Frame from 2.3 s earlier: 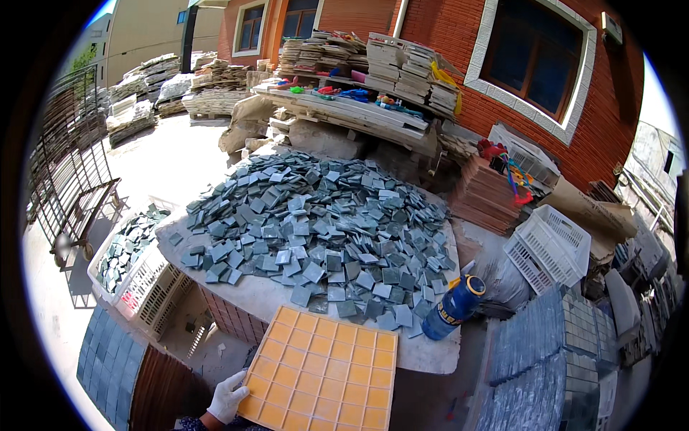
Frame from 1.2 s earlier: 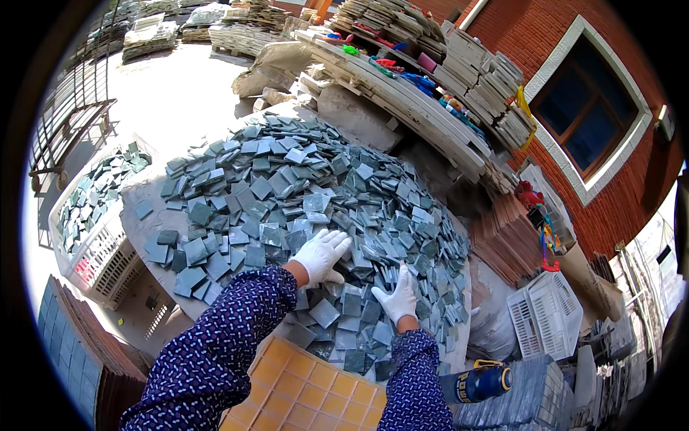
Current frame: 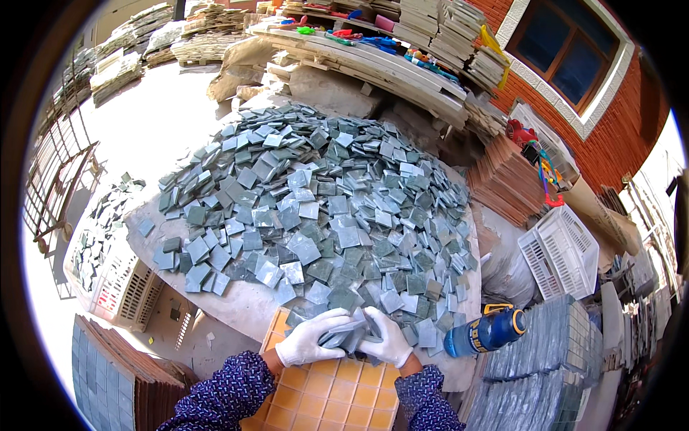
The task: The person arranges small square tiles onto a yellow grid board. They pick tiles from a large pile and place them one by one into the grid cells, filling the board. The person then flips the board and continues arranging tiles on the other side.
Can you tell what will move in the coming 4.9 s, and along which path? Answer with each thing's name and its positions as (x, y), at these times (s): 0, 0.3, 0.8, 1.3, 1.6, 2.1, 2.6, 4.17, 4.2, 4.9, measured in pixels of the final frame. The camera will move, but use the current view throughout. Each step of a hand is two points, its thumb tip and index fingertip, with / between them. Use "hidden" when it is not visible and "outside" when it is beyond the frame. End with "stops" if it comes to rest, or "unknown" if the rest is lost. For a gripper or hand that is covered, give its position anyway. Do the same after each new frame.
bunch of grey-green tiles: (347, 333) (333, 379) (335, 379) (324, 383) (325, 383) (319, 384) stops
dark green square tile: hidden hidden hidden hidden hidden hidden (260, 407) (259, 411) (256, 412) (252, 420)
dark green square tile: hidden hidden hidden hidden hidden hidden hidden (397, 372) (397, 375) outside
left hand: (343, 357)/(348, 316) (308, 395)/(315, 348) (300, 385)/(304, 350) (318, 369)/(311, 328) (315, 340)/(311, 320) (324, 322)/(322, 316) (257, 396)/(256, 384) (255, 418)/(253, 400) (253, 419)/(251, 401) (247, 428)/(251, 409)
right hand: (354, 344)/(363, 310) (350, 394)/(352, 358) (357, 356)/(358, 328) (321, 388)/(323, 362) (312, 425)/(307, 404) (370, 354)/(384, 342) (375, 348)/(377, 345) (384, 366)/(393, 359) (388, 368)/(397, 362) outside

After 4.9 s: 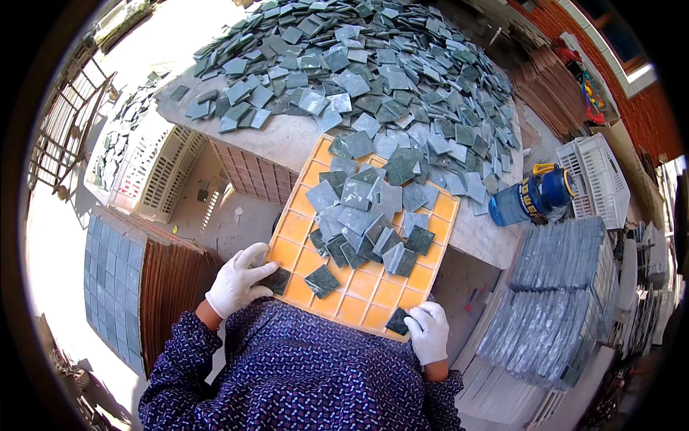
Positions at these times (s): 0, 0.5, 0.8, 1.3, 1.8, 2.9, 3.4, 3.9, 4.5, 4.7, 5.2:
dark green square tile: (321, 282) (321, 282) (321, 282) (332, 290) (306, 298) (312, 298) hidden hidden (317, 298) stops
dark green square tile: (406, 263) (406, 263) (406, 263) (412, 262) (365, 316) (383, 320) stops
dark green square tile: hidden hidden hidden hidden hidden hidden (399, 256) (410, 271) (348, 308) (347, 301) (332, 302)
dark green square tile: hidden hidden hidden hidden (401, 262) (401, 262) (413, 261) (428, 292) (369, 311) (369, 311) (358, 312)
left hand: (269, 293)/(276, 265) (292, 306)/(272, 255) (291, 301)/(267, 252) (308, 305)/(326, 276) (298, 312)/(305, 285) (301, 309)/(307, 288) (385, 272)/(405, 246) (399, 271)/(401, 261) (354, 335)/(364, 291) (344, 312)/(354, 285) (327, 318)/(339, 287)
right hand: (404, 322)/(410, 312) (385, 338)/(405, 314) (396, 323)/(430, 302) (388, 294)/(408, 271) (360, 326)/(371, 297) (379, 333)/(387, 310) (405, 276)/(420, 248) (437, 299)/(418, 282) (373, 307)/(374, 294) (377, 308)/(378, 298) (362, 324)/(365, 303)

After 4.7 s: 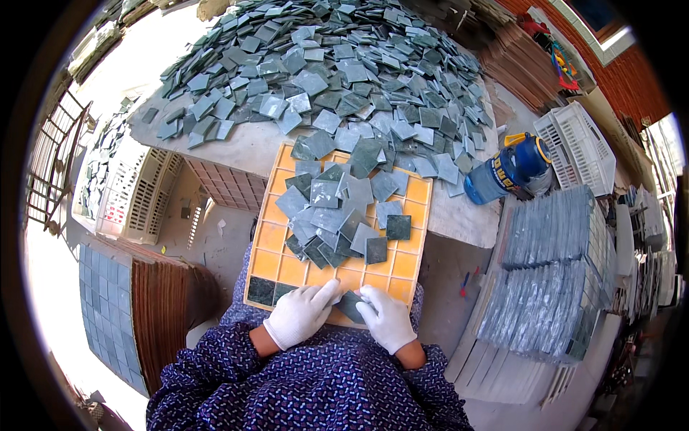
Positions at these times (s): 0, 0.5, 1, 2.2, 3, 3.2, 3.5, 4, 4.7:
dark green square tile: (327, 298) (314, 301) stops
dark green square tile: (376, 250) (376, 250) (376, 250) (409, 284) (398, 290) (397, 292) (397, 293) (397, 296) hidden
dark green square tile: hidden hidden hidden (358, 229) (358, 229) (358, 229) (358, 229) (359, 244) (281, 275)
dark green square tile: hidden hidden hidden hidden hidden hidden (388, 214) (393, 265) (372, 287)
left hand: (327, 310)/(333, 282) (311, 318)/(319, 286) (313, 316)/(323, 291) (261, 264)/(264, 248) (266, 282)/(268, 255) (273, 280)/(270, 244) (276, 274)/(266, 238) (347, 263)/(355, 232) (278, 291)/(282, 260)
right hand: (359, 302)/(359, 292) (348, 320)/(348, 298) (343, 317)/(345, 291) (402, 302)/(411, 272) (392, 303)/(402, 279) (390, 300)/(403, 276) (365, 256)/(383, 229) (390, 281)/(399, 251) (366, 298)/(375, 271)

